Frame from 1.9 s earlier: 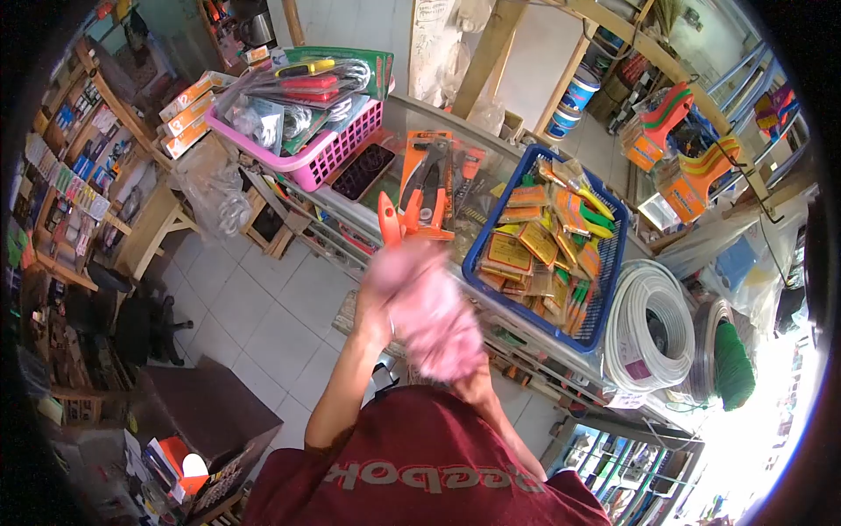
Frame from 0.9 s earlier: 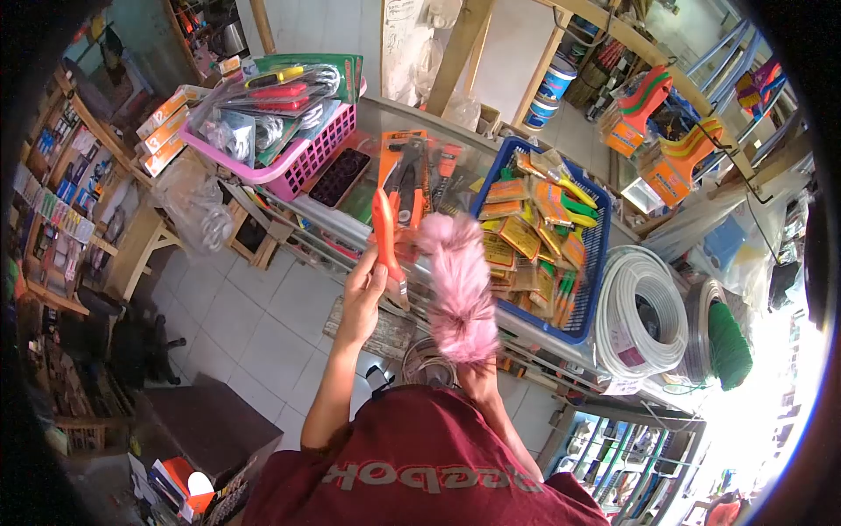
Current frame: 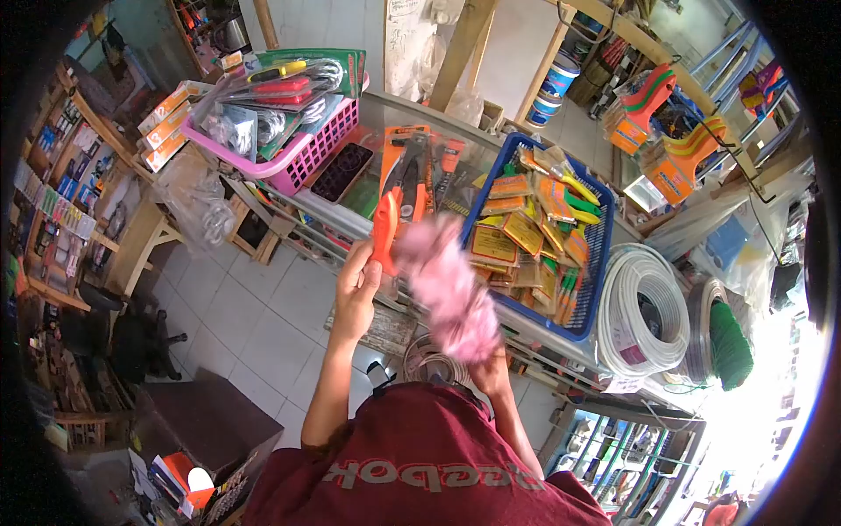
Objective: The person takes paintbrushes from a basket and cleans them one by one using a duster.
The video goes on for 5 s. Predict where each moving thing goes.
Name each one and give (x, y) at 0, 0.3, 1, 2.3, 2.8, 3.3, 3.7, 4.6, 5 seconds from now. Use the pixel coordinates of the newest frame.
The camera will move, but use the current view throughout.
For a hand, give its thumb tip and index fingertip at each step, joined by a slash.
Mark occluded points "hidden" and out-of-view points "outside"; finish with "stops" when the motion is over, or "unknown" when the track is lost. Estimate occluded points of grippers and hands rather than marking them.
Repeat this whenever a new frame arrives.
pink feather duster: (447, 289) (469, 279) (430, 317) (424, 327) (442, 296) (439, 288) (387, 307) (447, 281) (395, 323)
orange-handled paintbrush: (385, 239) (392, 244) (400, 235) (402, 237) (415, 214) (359, 258) (313, 248) (317, 310) (385, 268)
left hand: (380, 262)/(388, 239) (390, 268)/(393, 241) (397, 281)/(392, 243) (392, 278)/(395, 249) (388, 275)/(393, 250) (352, 277)/(363, 248) (328, 309)/(318, 267) (303, 346)/(329, 300) (347, 336)/(372, 292)
right hand: (462, 352)/(464, 328) (471, 349)/(472, 326) (476, 358)/(476, 334) (486, 350)/(479, 336) (481, 346)/(477, 330) (464, 347)/(456, 329) (444, 344)/(441, 331) (408, 346)/(411, 330) (430, 347)/(436, 321)

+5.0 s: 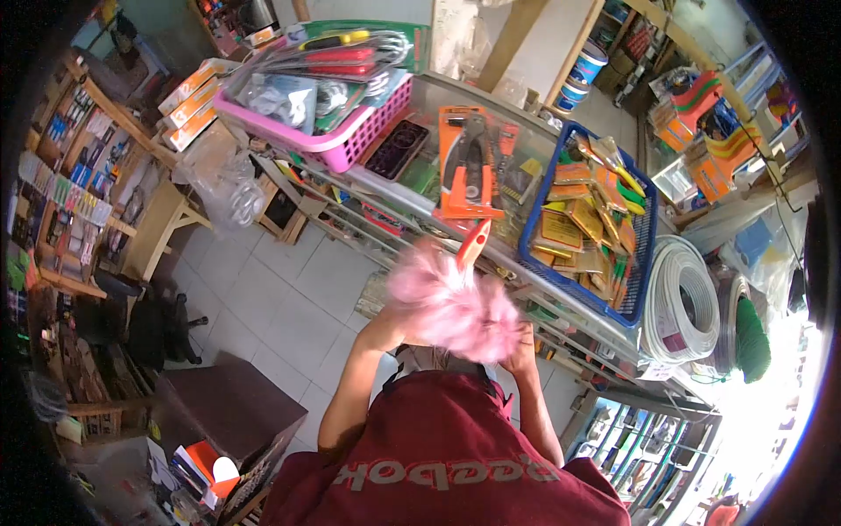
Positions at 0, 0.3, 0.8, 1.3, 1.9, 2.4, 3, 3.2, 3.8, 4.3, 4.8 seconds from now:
pink feather duster: (456, 306) (492, 297) (517, 263) (557, 285) (520, 299) (526, 298) (530, 249) (574, 264) (528, 298) (561, 283) (588, 270)
orange-handled paintbrush: (469, 250) (521, 212) (520, 256) (517, 252) (483, 299) (488, 297) (524, 255) (530, 237) (501, 289) (553, 260) (587, 247)
left hand: (431, 321)/(451, 275) (497, 295)/(499, 244) (525, 281)/(530, 234) (510, 294)/(526, 248) (486, 329)/(506, 276) (487, 331)/(504, 274) (529, 285)/(537, 227) (525, 284)/(535, 230) (502, 316)/(517, 285) (547, 303)/(559, 254) (589, 293)/(588, 253)
right hand: (492, 331)/(497, 304) (519, 343)/(521, 324) (514, 329)/(505, 309) (505, 336)/(503, 313) (508, 350)/(508, 328) (499, 350)/(499, 328) (521, 324)/(520, 302) (515, 331)/(517, 310) (494, 347)/(498, 327) (519, 340)/(522, 321) (538, 341)/(541, 322)

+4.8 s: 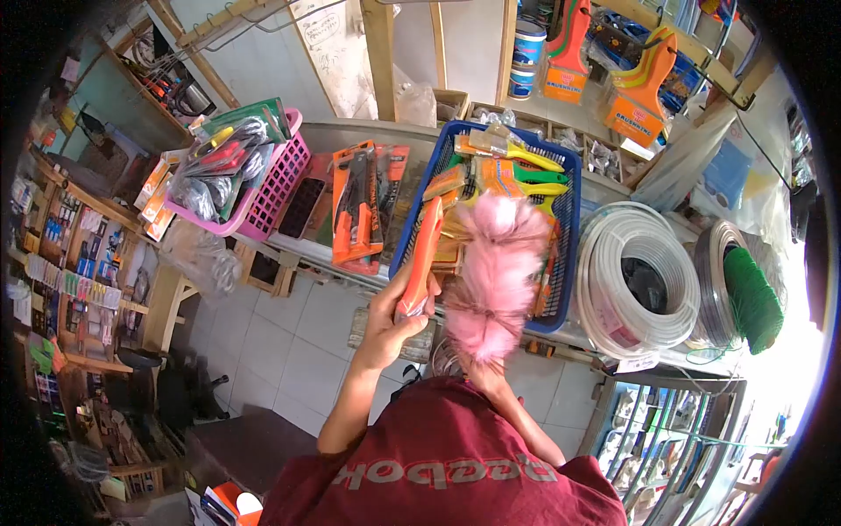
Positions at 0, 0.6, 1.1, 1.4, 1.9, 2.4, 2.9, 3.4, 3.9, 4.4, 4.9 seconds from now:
pink feather duster: (497, 276) (428, 294) (438, 283) (413, 300) (405, 307) (447, 284) (450, 279) (447, 264) (419, 293) (409, 295) (390, 318)
orange-handled paintbrush: (419, 270) (413, 212) (415, 199) (407, 199) (327, 222) (334, 254) (315, 266) (323, 259) (311, 228) (319, 236) (309, 223)
left hand: (426, 318)/(427, 274) (423, 316)/(419, 273) (414, 297)/(413, 263) (409, 312)/(408, 261) (328, 246)/(352, 208) (308, 248)/(333, 210) (293, 268)/(315, 223) (304, 259)/(331, 233) (310, 237)/(342, 235) (298, 234)/(334, 233) (304, 235)/(326, 218)
right hand: (451, 361)/(448, 342) (460, 359)/(453, 337) (457, 354)/(451, 325) (455, 356)/(450, 326) (446, 358)/(439, 330) (451, 359)/(448, 327) (448, 359)/(444, 331) (442, 354)/(439, 327) (450, 361)/(442, 339) (441, 358)/(436, 329) (438, 361)/(433, 329)

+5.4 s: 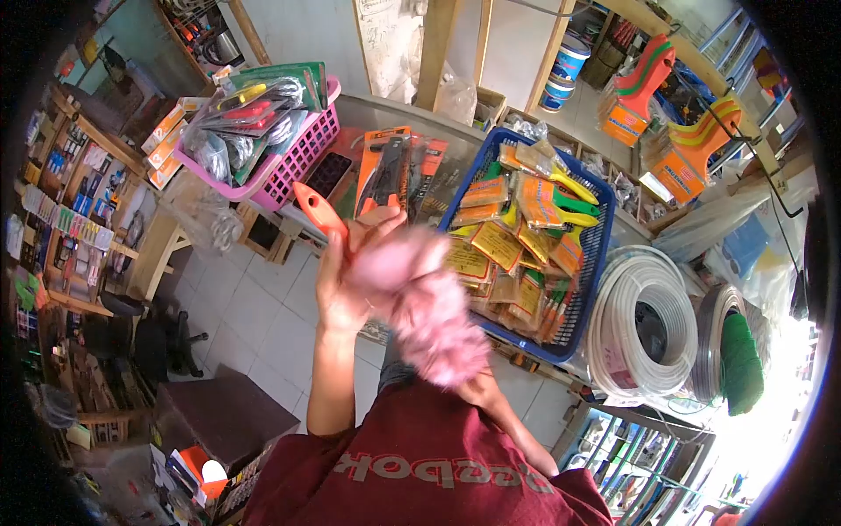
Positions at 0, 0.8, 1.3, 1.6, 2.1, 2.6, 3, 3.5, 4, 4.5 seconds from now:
pink feather duster: (423, 302) (453, 304) (436, 300) (438, 288) (412, 303) (478, 283) (427, 289) (424, 295) (467, 275) (415, 299)
orange-handled paintbrush: (330, 224) (358, 261) (364, 250) (367, 254) (405, 216) (420, 283) (393, 309) (384, 319) (405, 287) (429, 217)
left hand: (329, 228)/(369, 238) (314, 229)/(382, 221) (317, 220)/(362, 225) (329, 223)/(381, 222) (351, 251)/(411, 233) (385, 244)/(436, 236) (373, 238)/(413, 239) (360, 249)/(402, 252) (412, 291)/(423, 257) (398, 276)/(405, 242)
right hand: (447, 368)/(449, 343) (450, 373)/(446, 349) (449, 364)/(446, 339) (453, 365)/(447, 344) (452, 363)/(446, 340) (460, 357)/(454, 340) (453, 361)/(448, 342) stops

